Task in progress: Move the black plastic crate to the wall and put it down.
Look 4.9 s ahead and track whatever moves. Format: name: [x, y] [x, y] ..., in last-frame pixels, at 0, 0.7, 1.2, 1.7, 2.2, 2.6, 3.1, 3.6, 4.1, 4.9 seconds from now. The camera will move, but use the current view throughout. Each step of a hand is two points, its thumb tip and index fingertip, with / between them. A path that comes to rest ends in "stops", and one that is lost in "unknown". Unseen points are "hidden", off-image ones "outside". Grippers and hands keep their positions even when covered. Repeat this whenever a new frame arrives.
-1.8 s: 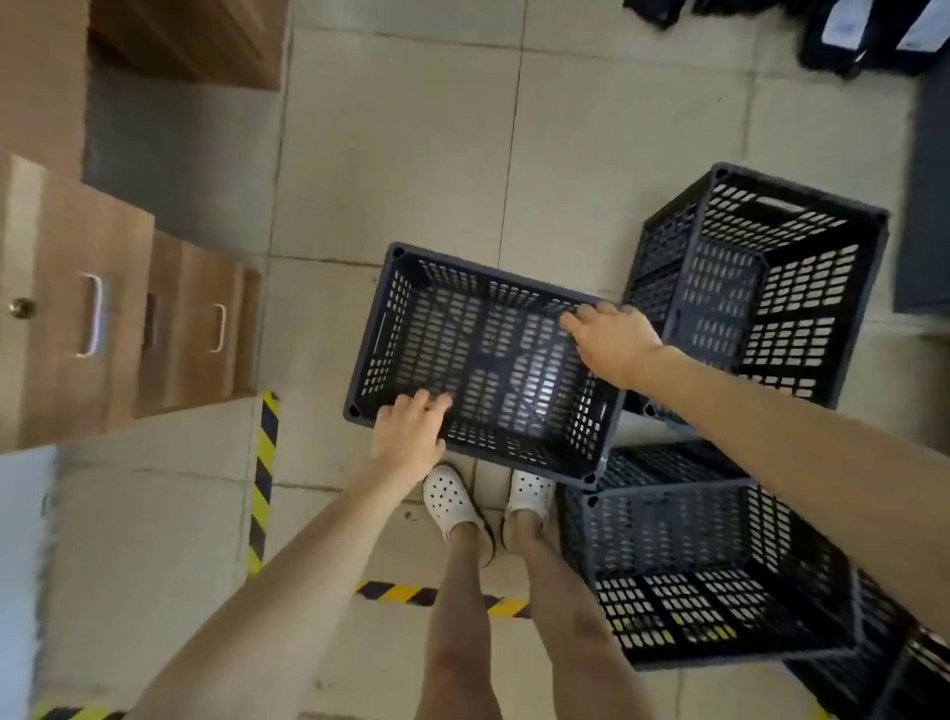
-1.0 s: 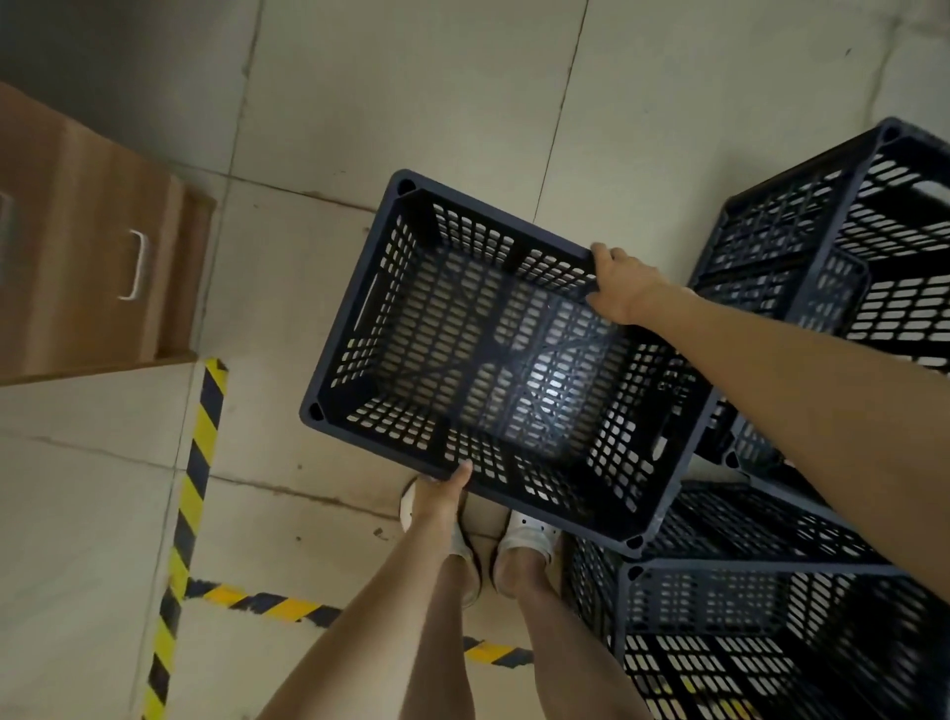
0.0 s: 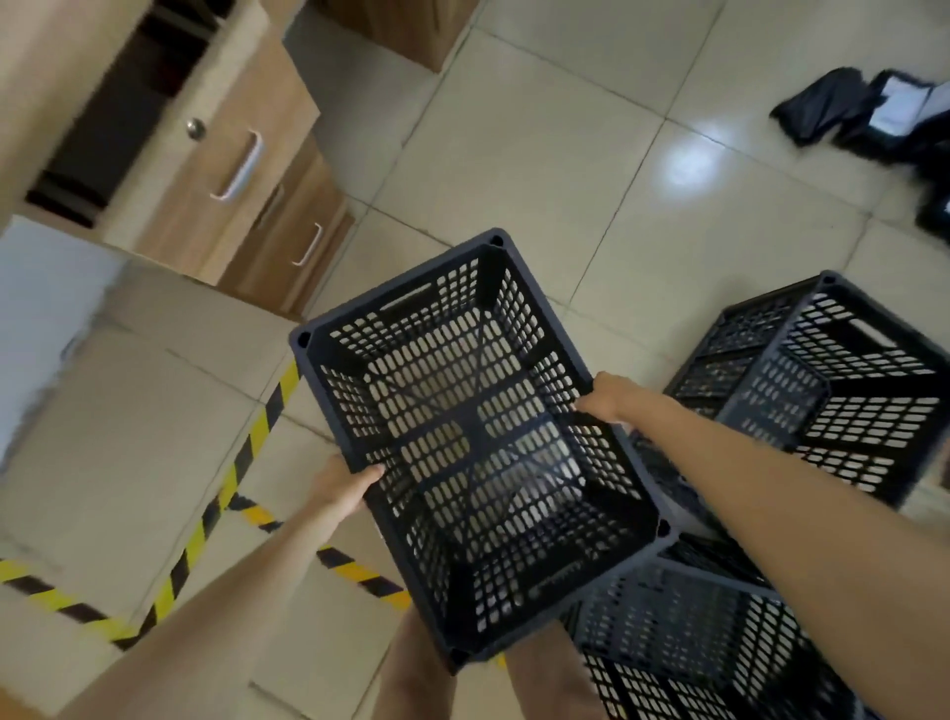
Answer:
black plastic crate: [478, 442] [334, 533] [192, 597] [133, 582] [78, 478] [16, 432] [52, 427] [89, 423] [114, 415] [114, 415]
left hand: [382, 465]/[364, 461] [204, 560]/[203, 559] [20, 680]/[46, 695] outside outside outside outside outside outside outside
right hand: [575, 400]/[593, 397] [414, 495]/[438, 484] [214, 543]/[250, 517] [122, 500]/[158, 477] [56, 386]/[95, 375] outside/[37, 356] [22, 366]/[59, 351] [60, 371]/[87, 355] outside outside

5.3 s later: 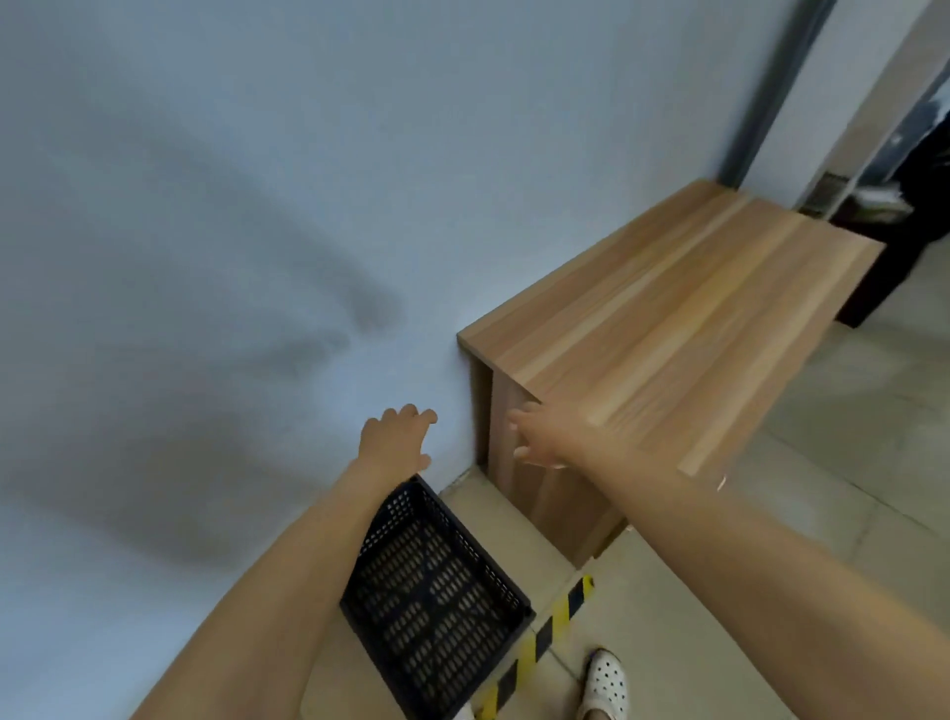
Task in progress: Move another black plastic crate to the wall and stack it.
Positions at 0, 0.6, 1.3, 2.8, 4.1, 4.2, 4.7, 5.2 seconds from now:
left hand: [427, 453]/[433, 415] [795, 488]/[820, 453] outside outside outside outside outside outside
right hand: [516, 449]/[513, 424] outside/[946, 573] outside outside outside outside outside outside

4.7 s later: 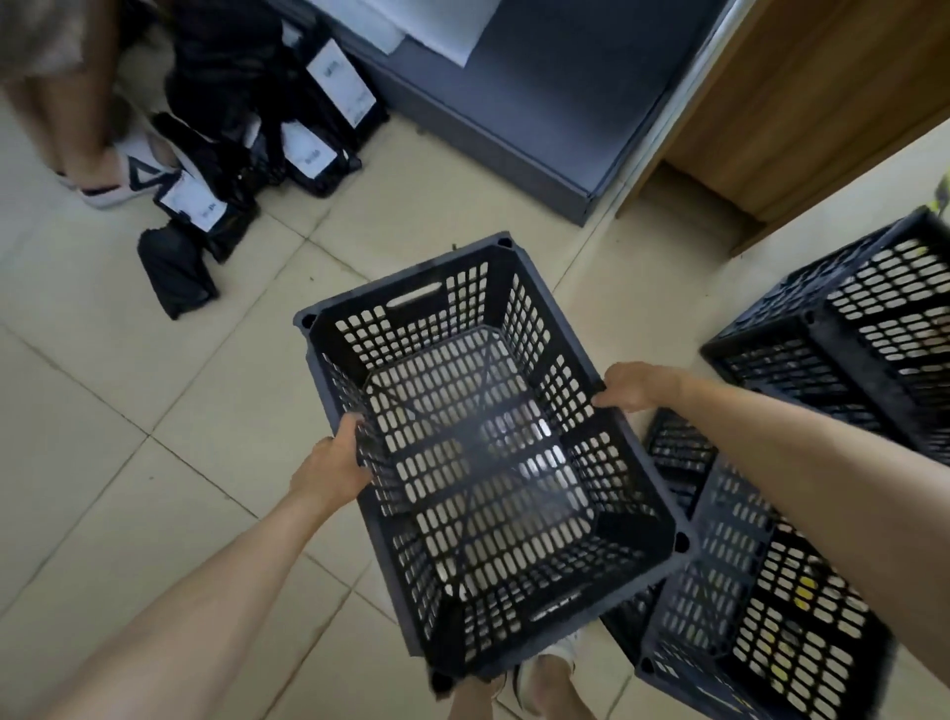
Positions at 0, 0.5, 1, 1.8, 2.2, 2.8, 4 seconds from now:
black plastic crate: [487, 457] [382, 489] outside outside outside hidden hidden
left hand: [368, 469]/[366, 424] [85, 569]/[73, 491] unknown
right hand: [594, 401]/[610, 405] [571, 390]/[599, 415] [489, 699]/[522, 601] outside outside unknown

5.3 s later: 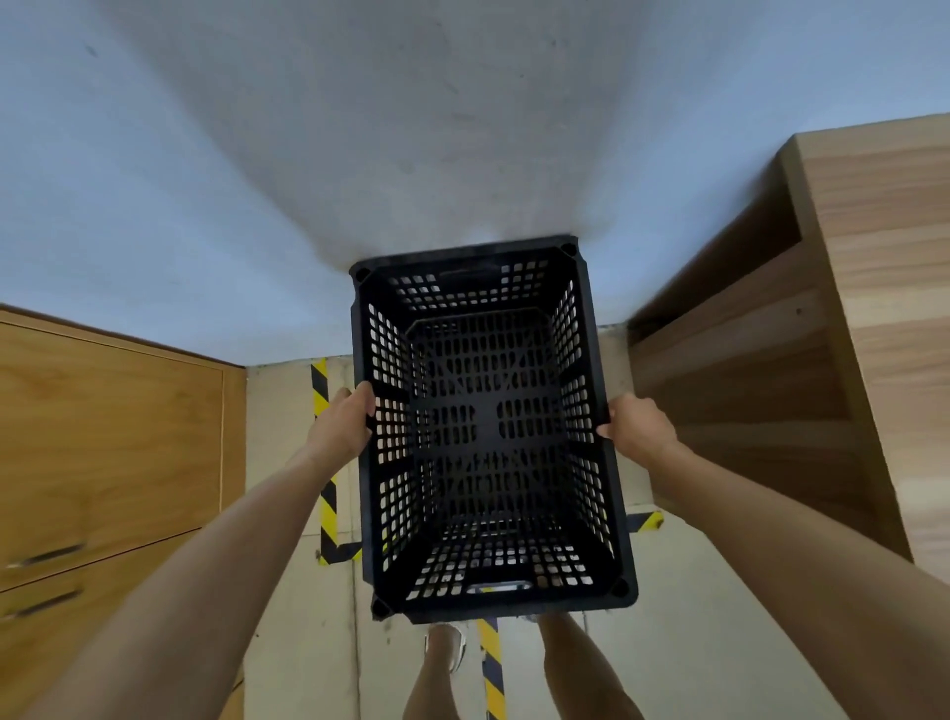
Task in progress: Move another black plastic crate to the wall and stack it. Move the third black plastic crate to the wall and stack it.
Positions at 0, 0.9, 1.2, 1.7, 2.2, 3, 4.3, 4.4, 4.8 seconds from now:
black plastic crate: [487, 430] [478, 373] stops
left hand: [360, 427]/[366, 409] [497, 561]/[546, 504] outside outside outside outside outside outside outside
right hand: [601, 428]/[612, 431] [645, 682]/[673, 615] outside outside outside unknown

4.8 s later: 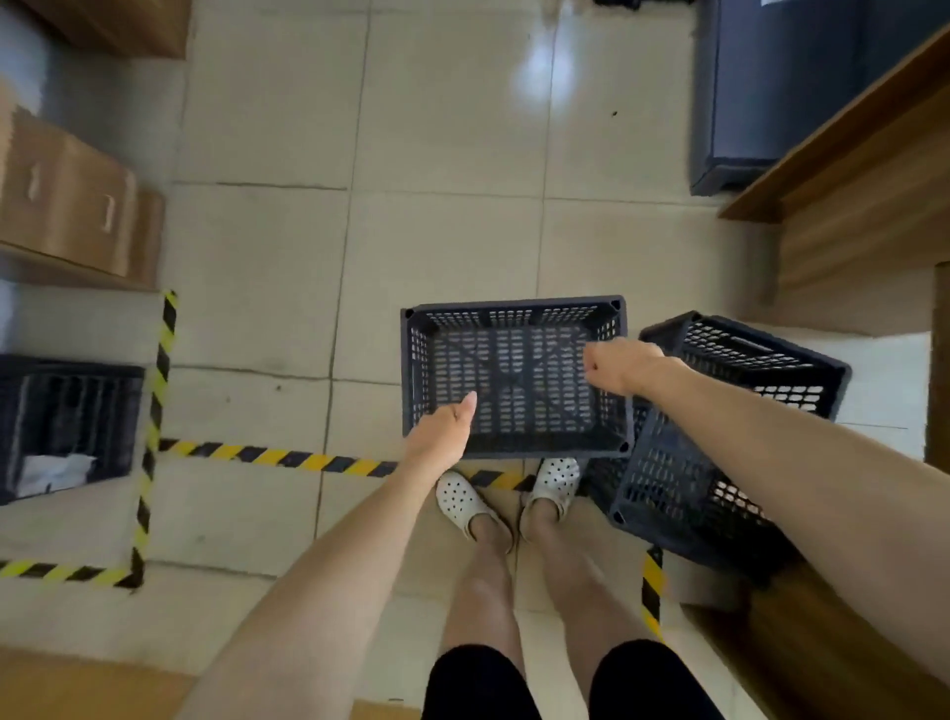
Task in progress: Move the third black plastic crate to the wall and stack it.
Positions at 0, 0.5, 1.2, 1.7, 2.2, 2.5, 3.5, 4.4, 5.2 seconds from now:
black plastic crate: [514, 379] [514, 379] [523, 383] [499, 376] [387, 398] [266, 456] outside outside outside
left hand: [471, 391]/[466, 423] [470, 426]/[473, 462] [485, 432]/[483, 453] [436, 417]/[438, 440] [200, 408]/[239, 456] outside/[0, 555] outside outside outside
right hand: [593, 367]/[593, 366] [530, 356]/[531, 340] [518, 322]/[517, 298] [511, 306]/[520, 289] [418, 309]/[441, 314] [263, 359]/[307, 354] outside outside outside

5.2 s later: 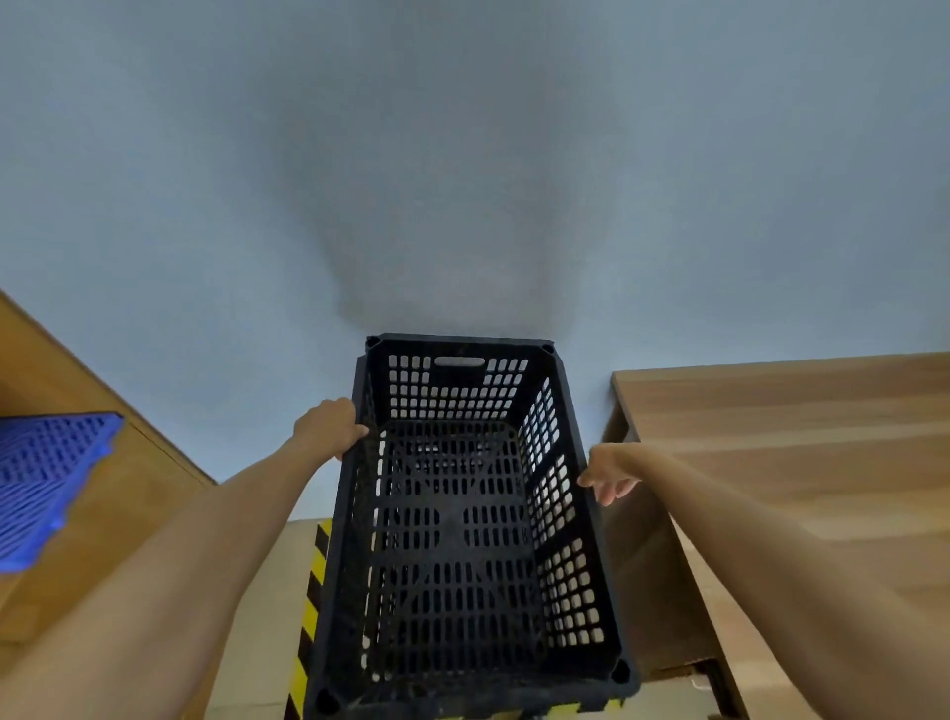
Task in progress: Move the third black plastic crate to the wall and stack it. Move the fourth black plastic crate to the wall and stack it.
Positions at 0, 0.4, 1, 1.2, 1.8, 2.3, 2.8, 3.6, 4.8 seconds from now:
black plastic crate: [468, 527] [460, 497] [445, 493] [450, 492] [465, 493] [456, 501] [454, 504] [450, 510] hidden
left hand: [363, 426]/[345, 430] [368, 403]/[358, 410] [356, 408]/[343, 411] [355, 409]/[340, 416] [367, 416]/[350, 423] [358, 418]/[342, 423] [360, 418]/[344, 417] [427, 444]/[441, 419] outside
right hand: [586, 482]/[587, 476] [562, 454]/[572, 461] [544, 454]/[563, 463] [548, 454]/[567, 465] [565, 459]/[581, 462] [556, 456]/[568, 460] [560, 463]/[568, 463] [582, 486]/[606, 484] outside

